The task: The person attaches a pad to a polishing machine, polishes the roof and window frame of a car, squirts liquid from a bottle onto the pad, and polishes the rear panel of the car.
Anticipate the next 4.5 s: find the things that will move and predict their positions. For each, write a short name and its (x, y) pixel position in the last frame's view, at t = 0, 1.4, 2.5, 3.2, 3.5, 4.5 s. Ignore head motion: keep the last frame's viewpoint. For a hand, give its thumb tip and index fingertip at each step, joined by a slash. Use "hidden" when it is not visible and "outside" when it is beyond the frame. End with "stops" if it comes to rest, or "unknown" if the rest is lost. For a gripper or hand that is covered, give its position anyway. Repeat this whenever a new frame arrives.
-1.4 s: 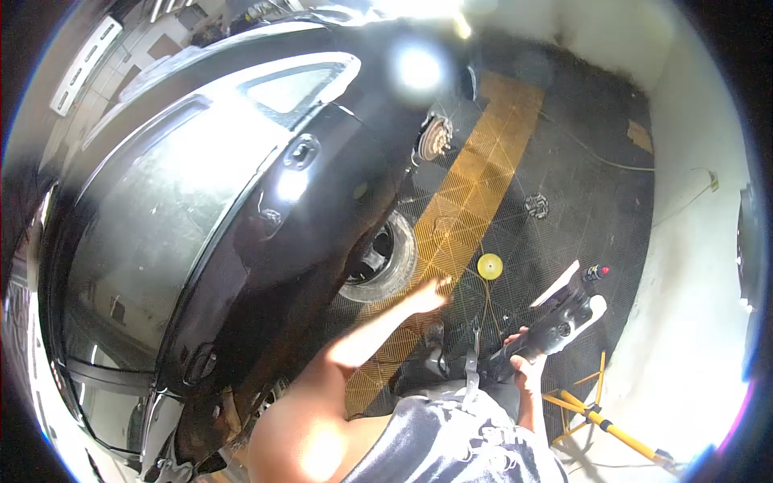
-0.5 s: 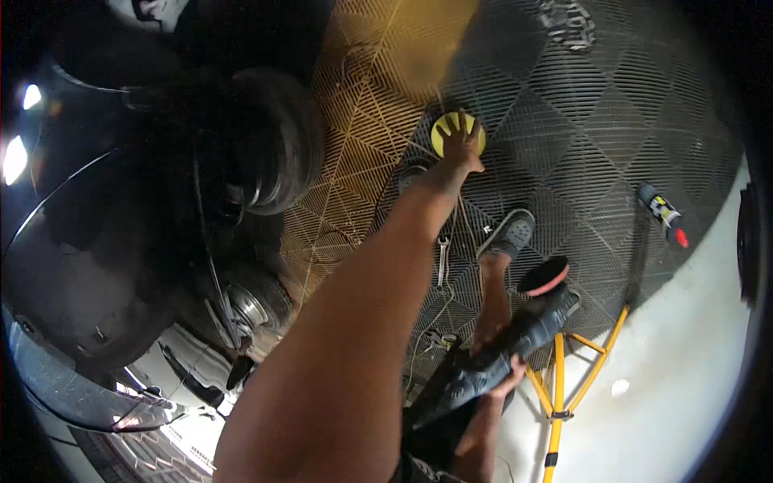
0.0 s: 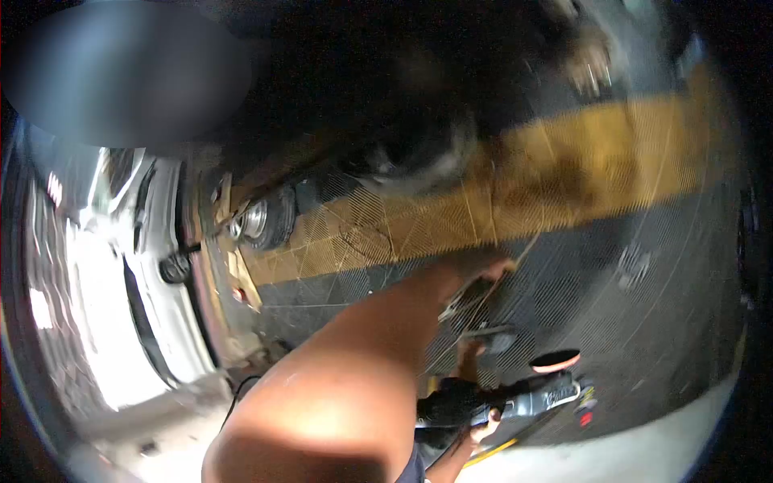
black electric polishing machine: (513, 401) outside outside outside outside hidden
left hand: (508, 275)/(511, 272) outside outside outside outside unknown
right hand: (488, 415)/(496, 396) outside outside outside unknown

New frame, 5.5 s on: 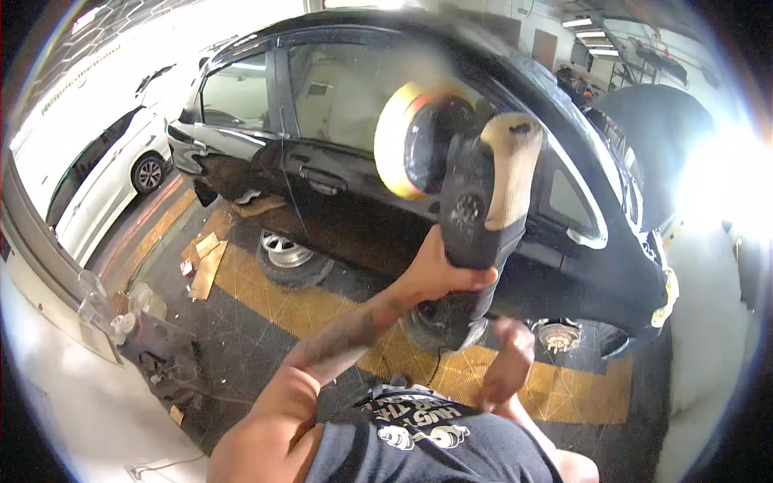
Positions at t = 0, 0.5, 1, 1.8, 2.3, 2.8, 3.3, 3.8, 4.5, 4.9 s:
black electric polishing machine: (481, 211) (535, 119) (506, 74) (500, 88) (492, 77) (544, 126) (476, 75) (475, 75) (602, 209) (577, 161)
yellow foam polishing pad: (401, 139) (467, 57) (461, 27) (463, 57) (455, 47) (516, 94) (445, 46) (451, 46) (585, 162) (561, 121)
left hand: (495, 276)/(489, 228) (532, 131)/(530, 107) (508, 46)/(527, 57) (518, 33)/(516, 34) (495, 10)/(497, 12) (564, 68)/(568, 69) (480, 18)/(491, 17) (483, 8)/(490, 12) (631, 156)/(627, 156) (591, 108)/(596, 104)
right hand: (459, 379)/(497, 329) (546, 241)/(510, 214) (485, 118)/(503, 122) (473, 111)/(487, 112) (478, 110)/(491, 105) (522, 163)/(538, 164) (458, 115)/(486, 97) (463, 126)/(490, 108) (603, 250)/(577, 246) (580, 195)/(571, 194)

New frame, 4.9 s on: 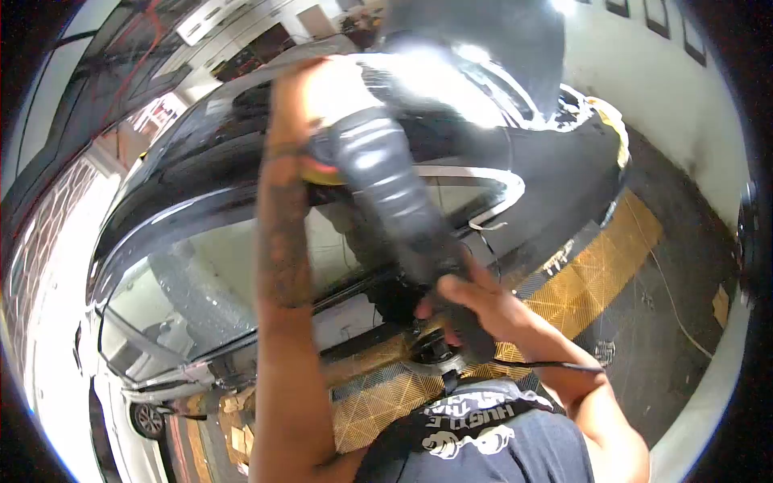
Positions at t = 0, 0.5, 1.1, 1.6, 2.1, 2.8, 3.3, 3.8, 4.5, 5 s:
black electric polishing machine: (396, 199) (454, 200) (477, 215) (515, 223) (419, 221) (482, 235) (509, 236) (419, 219) (531, 195) (406, 174)
yellow foam polishing pad: (319, 174) (387, 170) (430, 172) (459, 143) (369, 183) (430, 148) (471, 150) (367, 186) (461, 153) (329, 169)
left hand: (348, 80)/(350, 64) (402, 69)/(407, 70) (469, 92)/(466, 83) (532, 127)/(524, 126) (391, 106)/(394, 103) (510, 146)/(501, 138) (548, 155)/(542, 148) (413, 105)/(418, 97) (503, 85)/(500, 82) (330, 68)/(331, 58)
right hand: (443, 275)/(432, 245) (494, 286)/(485, 251) (486, 299)/(489, 266) (487, 311)/(497, 280) (420, 326)/(438, 271) (455, 325)/(475, 286) (472, 318)/(483, 290) (428, 323)/(444, 266) (554, 293)/(551, 268) (479, 269)/(481, 194)

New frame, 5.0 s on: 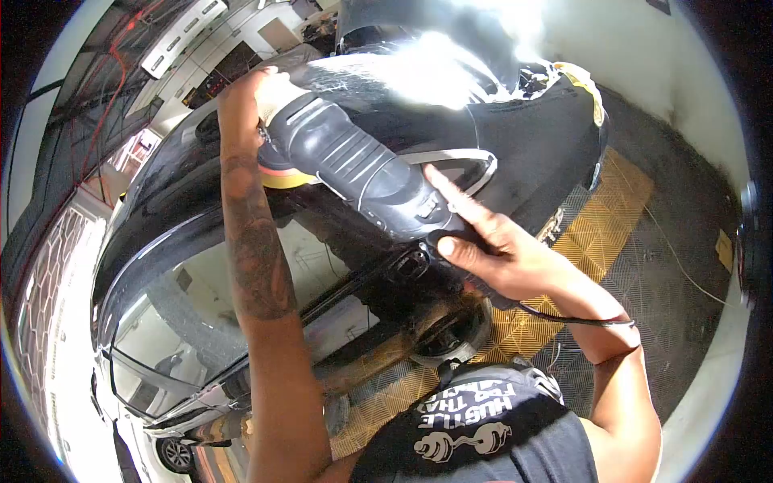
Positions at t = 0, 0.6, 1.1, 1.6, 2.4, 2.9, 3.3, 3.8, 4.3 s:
black electric polishing machine: (362, 169) (494, 150) (501, 156) (438, 166) (403, 198) (495, 192) (468, 195) (394, 207) (500, 190)
yellow foam polishing pad: (285, 178) (420, 137) (429, 137) (353, 153) (340, 180) (426, 130) (391, 139) (331, 191) (427, 128)
left hand: (278, 79)/(279, 69) (434, 47)/(432, 51) (433, 49)/(435, 49) (372, 60)/(372, 52) (349, 89)/(354, 81) (494, 100)/(483, 93) (459, 97)/(442, 86) (348, 103)/(352, 91) (492, 99)/(482, 99)
right hand: (443, 252)/(434, 174) (550, 221)/(545, 166) (552, 221)/(551, 169) (491, 240)/(491, 178) (450, 295)/(466, 233) (499, 280)/(521, 239) (480, 286)/(503, 243) (435, 304)/(456, 245) (506, 280)/(524, 239)

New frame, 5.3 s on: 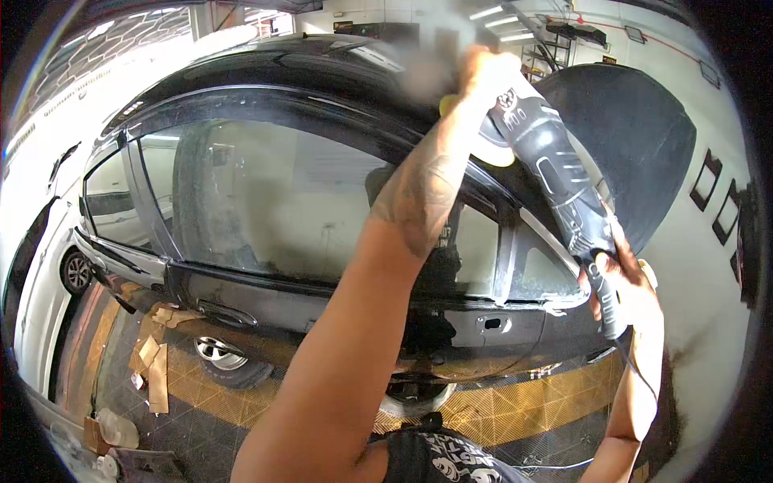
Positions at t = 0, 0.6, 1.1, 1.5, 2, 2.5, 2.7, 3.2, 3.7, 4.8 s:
black electric polishing machine: (559, 175) (440, 134) (499, 203) (562, 262) (547, 252) (496, 214) (541, 254) (575, 310) (542, 267) (600, 277)
yellow foam polishing pad: (486, 147) (361, 107) (443, 147) (521, 207) (511, 198) (460, 158) (511, 205) (574, 230) (521, 216) (562, 222)
left hand: (511, 56)/(503, 62) (391, 11)/(394, 15) (475, 64)/(484, 60) (582, 153)/(574, 153) (574, 152)/(580, 148) (500, 85)/(504, 82) (563, 144)/(564, 141) (626, 248)/(623, 237) (574, 163)/(574, 160) (618, 198)/(619, 191)
right hand: (602, 256)/(607, 213) (481, 233)/(499, 156) (509, 306)/(548, 243) (543, 352)/(576, 308) (519, 348)/(553, 313) (480, 330)/(526, 277) (505, 351)/(550, 309) (523, 371)/(561, 356) (500, 352)/(548, 320) (589, 360)/(608, 337)

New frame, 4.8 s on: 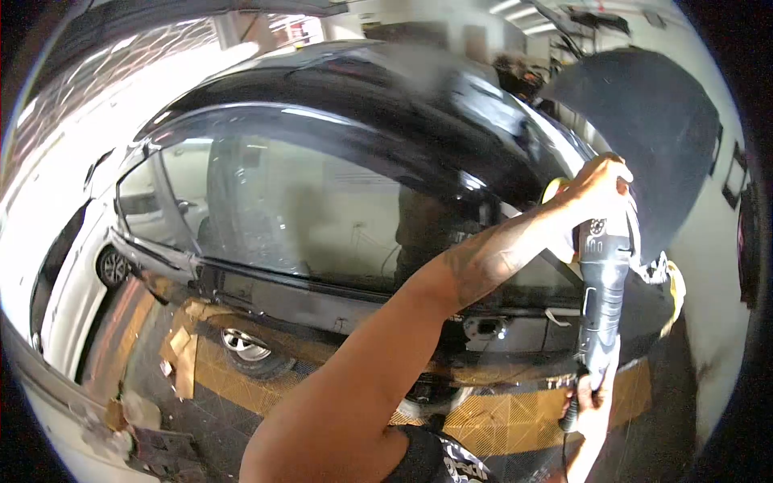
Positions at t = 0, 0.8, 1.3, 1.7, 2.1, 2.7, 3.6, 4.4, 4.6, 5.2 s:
black electric polishing machine: (603, 284) (311, 80) (224, 120) (241, 139) (346, 174) (497, 233) (205, 113) (165, 136) (180, 112) (252, 71)
yellow foam polishing pad: (558, 220) (271, 91) (185, 114) (204, 113) (299, 121) (443, 146) (197, 107) (140, 130) (154, 119) (212, 93)
left hand: (623, 190)/(625, 181) (274, 6)/(281, 12) (211, 49)/(216, 33) (235, 29)/(251, 24) (361, 30)/(379, 31) (530, 95)/(534, 91) (210, 29)/(214, 27) (155, 63)/(163, 59) (172, 51)/(180, 48) (234, 18)/(241, 16)
right hand: (584, 379)/(612, 354) (283, 135)/(344, 69) (203, 187)/(207, 114) (232, 226)/(245, 150) (333, 298)/(387, 228) (452, 352)/(527, 298) (180, 188)/(186, 124) (117, 172)/(147, 131) (119, 150)/(150, 118) (177, 103)/(222, 63)

